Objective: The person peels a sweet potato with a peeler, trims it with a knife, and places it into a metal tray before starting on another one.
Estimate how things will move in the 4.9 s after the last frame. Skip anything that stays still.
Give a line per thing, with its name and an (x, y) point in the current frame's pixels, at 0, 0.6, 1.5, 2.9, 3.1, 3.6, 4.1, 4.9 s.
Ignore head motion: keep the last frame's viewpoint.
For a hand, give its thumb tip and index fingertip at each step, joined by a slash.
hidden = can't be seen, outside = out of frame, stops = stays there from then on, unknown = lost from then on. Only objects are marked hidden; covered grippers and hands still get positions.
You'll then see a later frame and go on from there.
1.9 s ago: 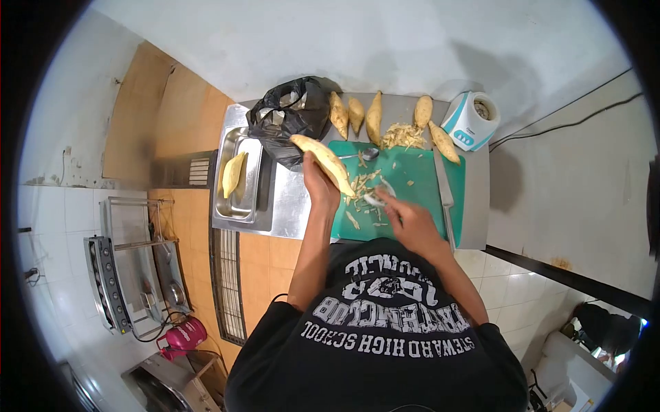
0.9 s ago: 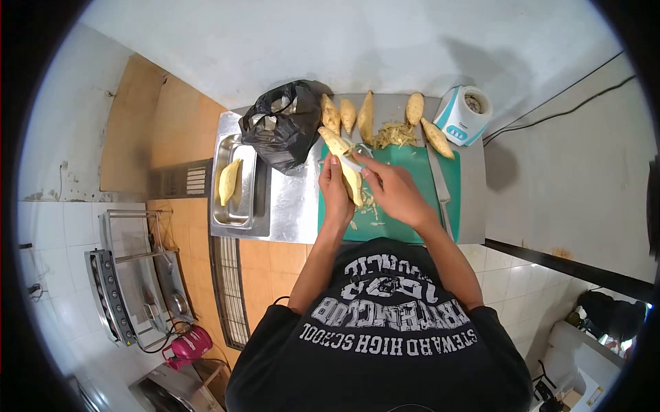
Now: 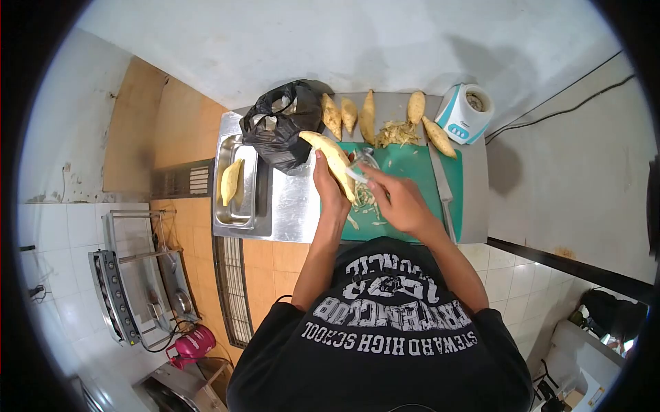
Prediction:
long peeled sweet potato: (333, 161) (318, 160) (323, 158) (341, 163) (329, 161) (350, 170) (342, 165) (349, 171)
white peeler: (364, 173) (360, 200) (358, 192) (365, 177) (369, 198) (366, 164) (369, 178) (368, 174)
left hand: (316, 149)/(331, 142) (296, 153)/(314, 143) (308, 151)/(318, 146) (330, 155)/(338, 143) (315, 151)/(319, 138) (342, 157)/(340, 139) (335, 152)/(328, 136) (343, 157)/(339, 140)
right hand: (372, 185)/(363, 169) (370, 210)/(359, 193) (367, 197)/(357, 181) (374, 186)/(366, 167) (377, 206)/(367, 191) (375, 173)/(365, 158) (379, 190)/(369, 175) (377, 182)/(367, 166)

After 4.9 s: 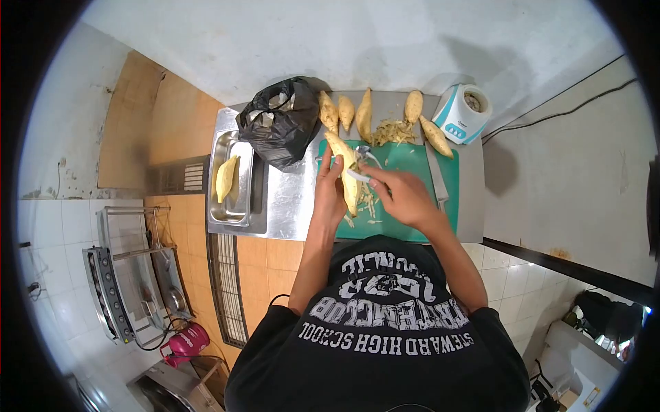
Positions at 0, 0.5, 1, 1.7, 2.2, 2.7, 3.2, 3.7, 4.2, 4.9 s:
long peeled sweet potato: (346, 169) (345, 167) (345, 166) (320, 159) (336, 163) (322, 165) (326, 162) (323, 163) (321, 164) (346, 170)
white peeler: (365, 172) (362, 164) (361, 178) (368, 204) (356, 179) (365, 203) (355, 189) (356, 185) (356, 192) (359, 161)
left hand: (340, 154)/(336, 137) (335, 152)/(333, 135) (330, 152)/(333, 137) (297, 147)/(316, 139) (315, 150)/(334, 144) (294, 154)/(315, 146) (307, 152)/(320, 147) (300, 153)/(315, 146) (293, 151)/(309, 137) (326, 158)/(344, 148)
right hand: (374, 180)/(364, 163) (373, 175)/(362, 157) (368, 189)/(359, 168) (376, 215)/(366, 198) (364, 190)/(354, 170) (373, 210)/(363, 191) (365, 194)/(353, 176) (368, 190)/(358, 173) (368, 196)/(358, 177) (371, 171)/(360, 150)

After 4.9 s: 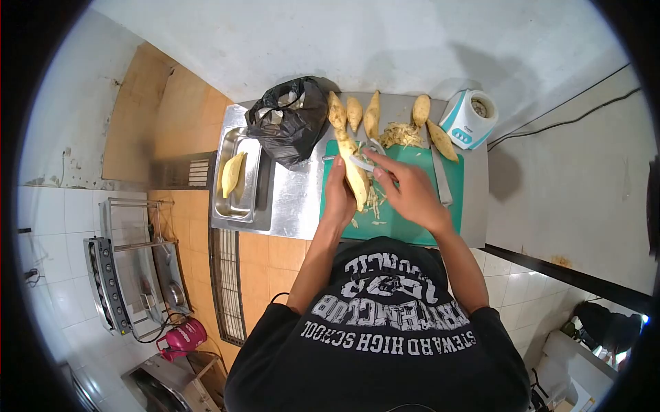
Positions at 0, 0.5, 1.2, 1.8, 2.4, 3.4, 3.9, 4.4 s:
long peeled sweet potato: (353, 169) (363, 173) (341, 176) (349, 182) (359, 181) (276, 208) (282, 200) (294, 196)
white peeler: (368, 158) (365, 154) (406, 184) (413, 185) (402, 177) (306, 192) stops
loose sweet potato peel scraps: (372, 198) (372, 198) (372, 198) (372, 198) (372, 198) (359, 184) (364, 173) (369, 172)
left hand: (333, 156)/(352, 148) (351, 159)/(354, 143) (342, 170)/(343, 159) (353, 175)/(352, 169) (383, 185)/(374, 177) (290, 196)/(282, 197) (298, 191)/(289, 189) (310, 188)/(301, 184)
right hand: (379, 170)/(368, 149) (376, 169)/(369, 151) (406, 191)/(410, 182) (413, 195)/(415, 191) (387, 191)/(398, 178) (349, 231)/(337, 213) (365, 216)/(358, 196) (368, 216)/(362, 195)

